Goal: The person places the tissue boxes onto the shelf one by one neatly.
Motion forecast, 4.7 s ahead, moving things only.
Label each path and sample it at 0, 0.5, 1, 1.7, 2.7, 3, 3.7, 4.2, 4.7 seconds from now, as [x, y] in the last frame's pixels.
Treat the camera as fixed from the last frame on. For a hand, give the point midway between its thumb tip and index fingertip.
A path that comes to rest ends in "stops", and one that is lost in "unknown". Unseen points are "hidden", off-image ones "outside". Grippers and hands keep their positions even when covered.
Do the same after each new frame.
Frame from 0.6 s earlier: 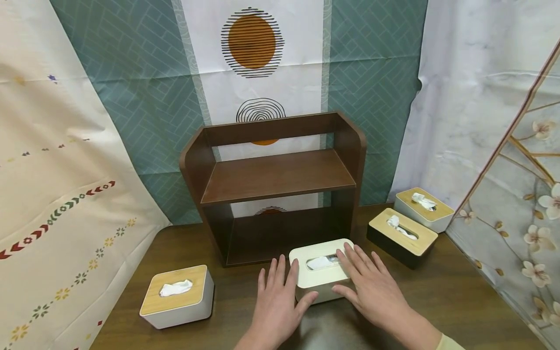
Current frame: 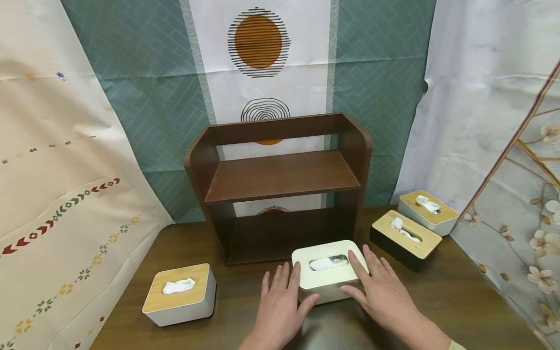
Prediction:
cream tissue box: [327, 271] [327, 272] [326, 273] [322, 268] [315, 249] [314, 241] [309, 230] stops
left hand: [305, 280] [306, 280] [307, 279] [301, 271] [295, 253] [292, 247] [289, 234] stops
right hand: [344, 271] [346, 273] [345, 277] [341, 270] [333, 251] [331, 243] [325, 229] stops

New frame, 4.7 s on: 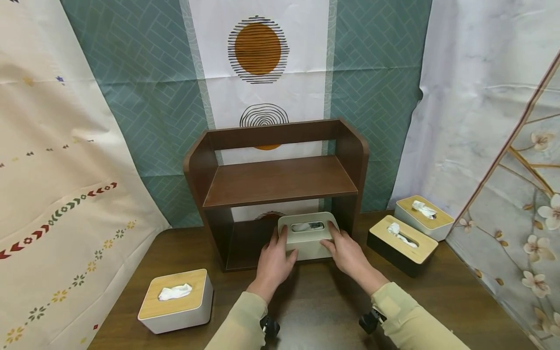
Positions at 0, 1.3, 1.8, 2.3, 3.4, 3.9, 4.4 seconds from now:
left hand: [289, 239] [282, 242] [270, 249] [246, 260] [188, 280] [168, 287] [159, 296]
right hand: [323, 233] [308, 242] [286, 254] [263, 268] [222, 292] [204, 302] [194, 309]

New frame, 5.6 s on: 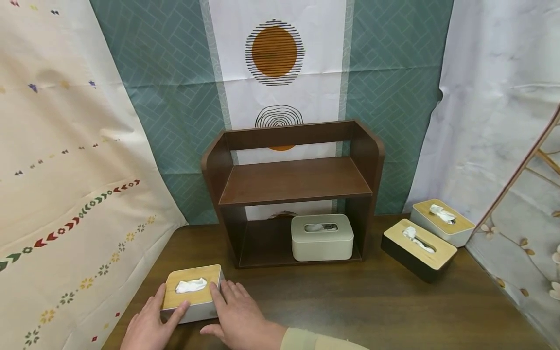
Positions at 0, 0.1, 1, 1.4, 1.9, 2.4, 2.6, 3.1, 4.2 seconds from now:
white tissue box with wooden lid: [193, 294] [192, 294] [194, 294] [200, 291] [214, 284] [239, 280] [247, 278] [266, 272] [264, 252]
left hand: [171, 294] [171, 294] [170, 296] [177, 295] [191, 286] [217, 282] [226, 281] [241, 278] [242, 259]
right hand: [202, 308] [202, 306] [203, 301] [210, 295] [227, 289] [253, 284] [264, 281] [282, 272] [278, 247]

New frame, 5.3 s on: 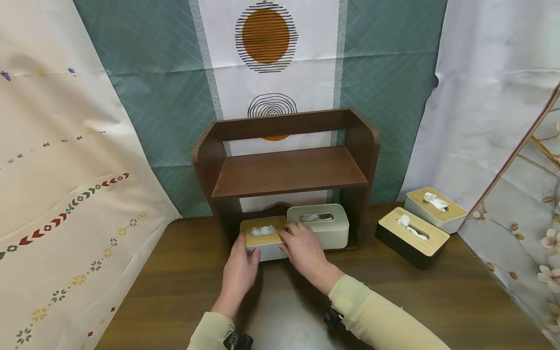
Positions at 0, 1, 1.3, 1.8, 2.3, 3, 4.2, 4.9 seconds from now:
left hand: [248, 241] [248, 234] [250, 234] [255, 236] [275, 241] [319, 242] [392, 248] [394, 239]
right hand: [276, 239] [276, 233] [276, 233] [282, 234] [300, 244] [347, 252] [418, 267] [419, 264]

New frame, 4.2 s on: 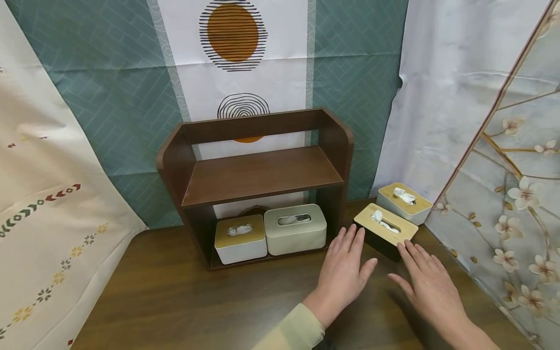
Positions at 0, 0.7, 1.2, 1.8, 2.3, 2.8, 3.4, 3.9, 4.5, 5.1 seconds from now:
black tissue box with wooden lid: [384, 231] [384, 231] [384, 231] [385, 232] [392, 239] [390, 239] [392, 240] [393, 243] [392, 244] [384, 245]
left hand: [368, 245] [370, 235] [369, 232] unknown
right hand: [392, 262] [393, 258] [389, 256] [390, 258] [399, 264] [402, 260] [404, 260] [408, 255] [412, 254] [406, 253]

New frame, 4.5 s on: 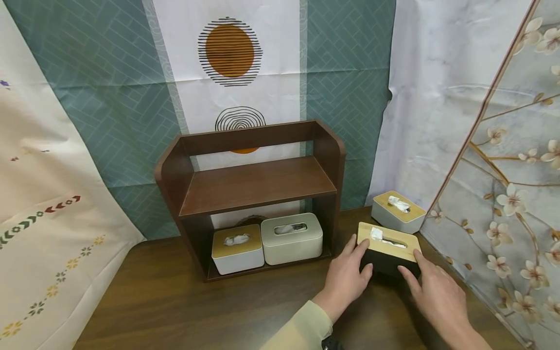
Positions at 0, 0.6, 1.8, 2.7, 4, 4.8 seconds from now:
black tissue box with wooden lid: [387, 251] [378, 251] [347, 247] [330, 232] [294, 185] [287, 177]
left hand: [369, 253] [359, 256] [323, 255] [303, 244] [269, 195] [265, 184]
right hand: [406, 260] [400, 259] [370, 254] [355, 238] [318, 186] [308, 173]

